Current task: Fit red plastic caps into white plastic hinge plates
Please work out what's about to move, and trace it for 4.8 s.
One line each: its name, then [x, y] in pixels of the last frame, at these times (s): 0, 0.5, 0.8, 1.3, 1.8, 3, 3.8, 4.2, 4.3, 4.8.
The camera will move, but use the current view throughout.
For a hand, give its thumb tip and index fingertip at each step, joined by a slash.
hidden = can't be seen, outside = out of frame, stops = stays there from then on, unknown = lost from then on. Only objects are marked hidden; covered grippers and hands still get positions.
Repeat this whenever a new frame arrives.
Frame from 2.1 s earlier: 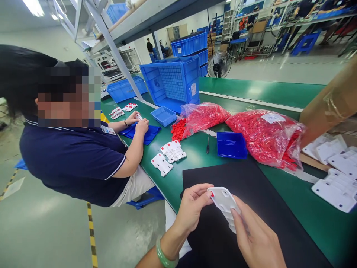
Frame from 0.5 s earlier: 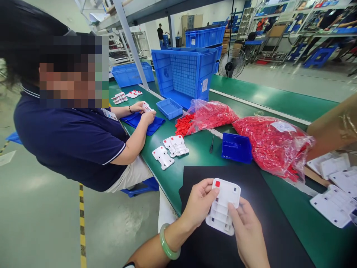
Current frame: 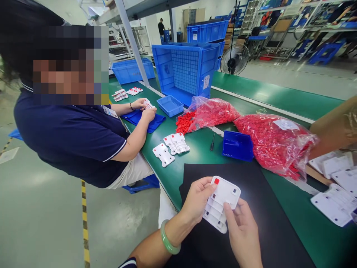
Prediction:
white plastic hinge plate: [221, 204] [219, 200] [222, 196] [222, 196] [215, 181] [226, 197] [215, 191] stops
red plastic cap: hidden hidden hidden hidden hidden hidden hidden hidden [294, 164] [232, 201]
left hand: [219, 184]/[222, 182] [221, 188]/[228, 187] [217, 194]/[218, 191] [216, 192]/[215, 195] [210, 178]/[211, 170] [211, 177]/[213, 174] [194, 184]/[192, 178] [190, 181]/[189, 178] [198, 182]/[199, 182] [230, 200]/[234, 204]
right hand: [224, 204]/[226, 196] [230, 198]/[237, 182] [226, 193]/[223, 192] [227, 191]/[226, 192] [223, 196]/[221, 186] [246, 205]/[233, 199] [295, 172]/[295, 168] [288, 160]/[290, 159] [290, 165]/[289, 165] [240, 208]/[232, 197]

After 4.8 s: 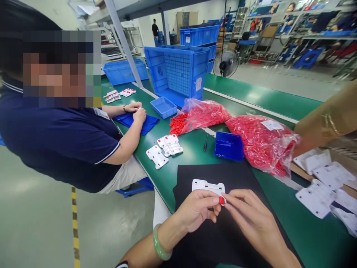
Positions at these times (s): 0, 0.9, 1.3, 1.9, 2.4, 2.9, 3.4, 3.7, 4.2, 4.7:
white plastic hinge plate: [208, 188] [208, 188] [208, 188] [209, 196] [207, 197] [209, 196] [209, 197] [209, 197] [205, 199] [198, 200]
red plastic cap: [222, 200] [229, 146] [229, 148] [232, 147] [210, 186] [203, 196] [201, 199] [199, 200] [197, 197] hidden
left hand: [221, 199]/[224, 203] [187, 196]/[189, 189] [191, 196]/[191, 190] [192, 193]/[193, 194] [199, 197]/[201, 185] [201, 203]/[204, 193] [199, 205]/[202, 195] [198, 205]/[202, 197] [197, 202]/[201, 196] [190, 193]/[196, 198]
right hand: [230, 207]/[222, 196] [228, 146]/[229, 146] [229, 147]/[229, 148] [231, 147]/[233, 148] [213, 185]/[214, 184] [203, 200]/[205, 196] [202, 202]/[202, 199] [203, 204]/[200, 201] [200, 197]/[201, 198] [195, 196]/[196, 197]

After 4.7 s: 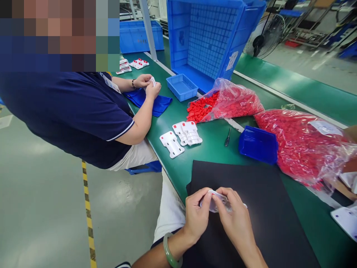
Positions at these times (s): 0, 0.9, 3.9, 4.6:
white plastic hinge plate: [219, 201] [213, 199] hidden [240, 229]
left hand: [211, 193]/[217, 199] [209, 189]/[211, 192] [231, 184]/[236, 188] [245, 226]/[247, 224]

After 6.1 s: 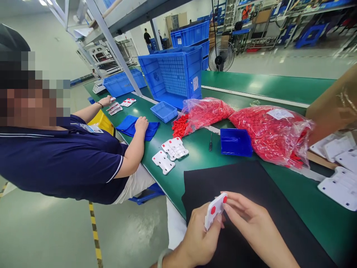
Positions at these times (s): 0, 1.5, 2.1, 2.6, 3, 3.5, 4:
white plastic hinge plate: [215, 211] [220, 217] [214, 211] [225, 216] [223, 202] [226, 207] [225, 209]
red plastic cap: [225, 199] hidden [221, 185] [230, 197] [236, 206] [239, 211] [239, 214]
black cloth mat: [243, 212] [243, 212] [243, 212] [234, 209] [243, 219] [243, 222] [241, 229]
left hand: [220, 215]/[224, 226] [227, 213]/[231, 228] [204, 185]/[231, 204] [215, 187]/[234, 210] [235, 217]/[218, 190] [235, 221]/[221, 194] [234, 222]/[221, 196]
right hand: [223, 206]/[219, 194] [229, 198]/[228, 207] [269, 203]/[282, 191] [229, 194]/[228, 198] [260, 192]/[257, 192] [243, 189]/[244, 194] [241, 191]/[242, 195]

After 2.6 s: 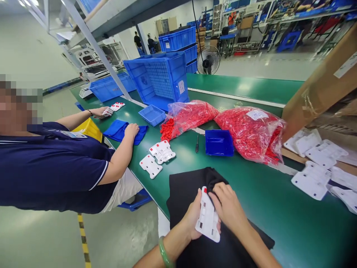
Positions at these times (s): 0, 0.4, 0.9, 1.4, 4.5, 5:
white plastic hinge plate: [208, 216] [208, 203] [211, 206] [211, 207] hidden hidden
red plastic cap: [212, 197] [219, 205] [222, 210] [222, 213] hidden hidden
black cloth mat: [209, 208] [218, 217] [219, 221] [219, 229] [232, 224] [232, 224]
left hand: [200, 189]/[217, 210] [217, 217]/[203, 191] [219, 220]/[206, 194] [218, 221]/[206, 196] unknown
right hand: [212, 194]/[212, 198] [239, 190]/[237, 190] [225, 189]/[226, 193] [223, 191]/[225, 194] outside outside

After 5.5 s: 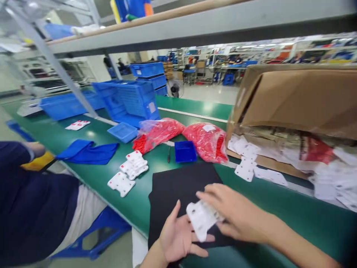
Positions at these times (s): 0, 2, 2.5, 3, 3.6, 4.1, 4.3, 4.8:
white plastic hinge plate: [204, 216] [173, 222] [173, 221] [172, 222] [171, 218] [170, 204] [166, 204] [166, 204]
handful of red plastic caps: hidden [220, 157] [227, 179] stops
red plastic cap: hidden hidden hidden hidden hidden [229, 170] [209, 179] [171, 218]
left hand: [179, 201]/[207, 215] [163, 206]/[185, 211] [164, 206]/[185, 211] [164, 206]/[184, 212] [162, 204]/[180, 204] [161, 196]/[164, 189] [154, 205]/[149, 197] [169, 215]/[171, 217]
right hand: [222, 219]/[198, 197] [228, 164]/[227, 165] [221, 155]/[221, 153] [212, 152]/[213, 148] [233, 175]/[229, 173] [229, 170]/[229, 171] [210, 182]/[209, 180] [173, 221]/[168, 219]

